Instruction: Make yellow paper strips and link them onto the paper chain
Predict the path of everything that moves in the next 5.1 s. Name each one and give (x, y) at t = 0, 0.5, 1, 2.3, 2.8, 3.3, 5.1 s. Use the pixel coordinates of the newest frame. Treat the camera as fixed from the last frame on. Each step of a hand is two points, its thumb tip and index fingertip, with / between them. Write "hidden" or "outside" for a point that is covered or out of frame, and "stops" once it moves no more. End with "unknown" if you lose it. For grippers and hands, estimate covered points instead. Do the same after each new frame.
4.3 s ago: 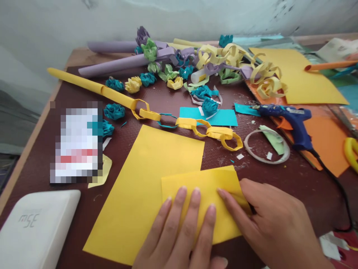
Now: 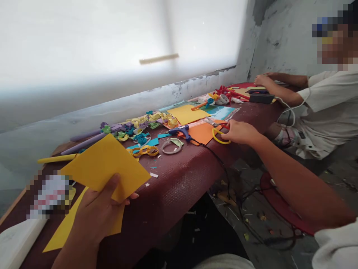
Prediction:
small yellow paper rectangle: (107, 166) (103, 167) (97, 168) (121, 175) (125, 177) (118, 215) hidden
scissors with red and yellow handles: (218, 131) (174, 234) (158, 227) (166, 194) (168, 187) (185, 190) (189, 175)
right hand: (221, 136)/(229, 129) outside (158, 232)/(162, 250) (180, 182)/(173, 220) (179, 176)/(173, 211) (178, 206)/(179, 215) (170, 189)/(174, 194)

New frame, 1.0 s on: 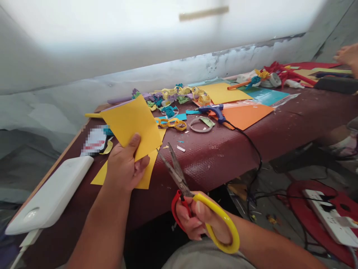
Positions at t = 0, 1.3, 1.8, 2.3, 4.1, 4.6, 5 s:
small yellow paper rectangle: (133, 126) (153, 139) (156, 141) (152, 174) hidden (131, 132) (129, 131)
scissors with red and yellow handles: (189, 197) (203, 169) (205, 163) (223, 171) (226, 157) (197, 206) (194, 205)
left hand: (142, 133)/(141, 135) (156, 148)/(156, 140) (161, 151)/(160, 144) (158, 148)/(161, 144) unknown
right hand: (190, 202)/(185, 217) (218, 161)/(203, 196) (219, 154)/(204, 187) (215, 184)/(209, 193) (211, 164)/(208, 171) (212, 208)/(197, 233) (208, 209)/(194, 232)

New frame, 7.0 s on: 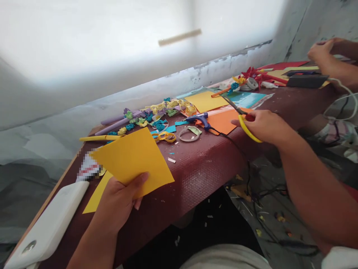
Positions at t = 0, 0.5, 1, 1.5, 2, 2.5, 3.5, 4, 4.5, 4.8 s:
small yellow paper rectangle: (134, 160) (145, 167) (157, 175) (161, 189) (159, 180) (170, 164) (164, 204) (157, 213) (148, 224) (147, 227)
scissors with red and yellow handles: (242, 116) (232, 118) (238, 120) stops
thin roll of double-sided tape: (189, 134) (189, 134) (189, 134) (189, 134) (186, 132) (175, 203) (178, 178) (195, 258) (167, 215) (167, 217)
right hand: (234, 124)/(245, 124) (220, 124)/(219, 115) (178, 188)/(172, 188) (176, 158)/(168, 156) (186, 137)/(175, 129) (152, 202)/(157, 201) (170, 196)/(157, 175) outside (136, 218)/(149, 207) (136, 214)/(149, 205)

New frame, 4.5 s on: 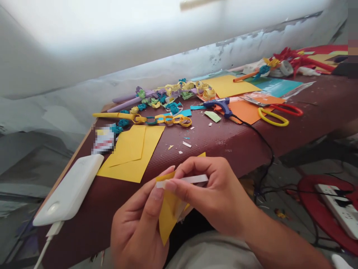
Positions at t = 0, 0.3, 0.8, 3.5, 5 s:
small yellow paper rectangle: (171, 205) (170, 208) (173, 208) (158, 201) (167, 223)
thin roll of double-sided tape: (189, 199) (188, 201) (188, 200) (216, 169) (210, 181)
right hand: (160, 198)/(173, 189) (160, 194)/(172, 186) (161, 192)/(172, 186) (189, 170)/(198, 174) (193, 181)/(193, 182)

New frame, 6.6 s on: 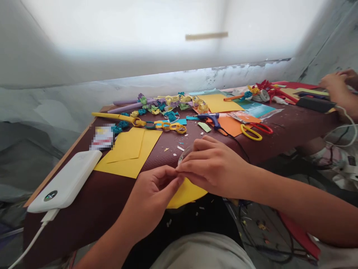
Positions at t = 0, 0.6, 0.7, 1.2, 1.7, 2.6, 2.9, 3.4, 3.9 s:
small yellow paper rectangle: (185, 194) (183, 192) (183, 192) (177, 207) (173, 194) (185, 205) (188, 197) (177, 198) (179, 212)
thin roll of double-sided tape: (186, 158) (184, 152) (183, 152) (192, 136) stops
white tape backing strip: hidden hidden hidden (168, 173) (169, 168) (175, 182) (177, 176) (173, 179) (171, 189)
left hand: (189, 178)/(188, 176) (178, 171)/(181, 172) (176, 171)/(180, 170) (168, 177)/(167, 178) (169, 166)/(165, 171) (173, 189)/(165, 187) (164, 182)/(159, 186) (157, 180)/(153, 180) (169, 194)/(170, 192)
right hand: (182, 173)/(185, 176) (181, 165)/(180, 167) (179, 169)/(178, 171) (186, 134)/(182, 129) (172, 169)/(180, 171) (181, 180)/(187, 182) (193, 174)/(197, 176) (193, 177)/(194, 177) (181, 193)/(174, 192)

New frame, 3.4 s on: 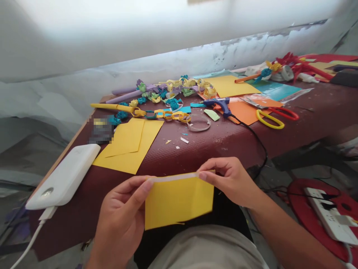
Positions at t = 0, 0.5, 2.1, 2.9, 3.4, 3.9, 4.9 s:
small yellow paper rectangle: (179, 200) (181, 221) (184, 211) (145, 161) (152, 147) (155, 147) (155, 147)
white tape backing strip: (175, 177) (172, 191) (179, 194) (266, 161) hidden hidden hidden
left hand: (155, 180)/(152, 178) (170, 196)/(171, 192) (182, 194)/(185, 195) (116, 144)/(115, 143) (128, 132)/(124, 128) (138, 146)/(133, 138) (139, 160)/(141, 162)
right hand: (199, 175)/(199, 174) (183, 198)/(174, 197) (186, 199)/(183, 203) (292, 183)/(287, 180) unknown

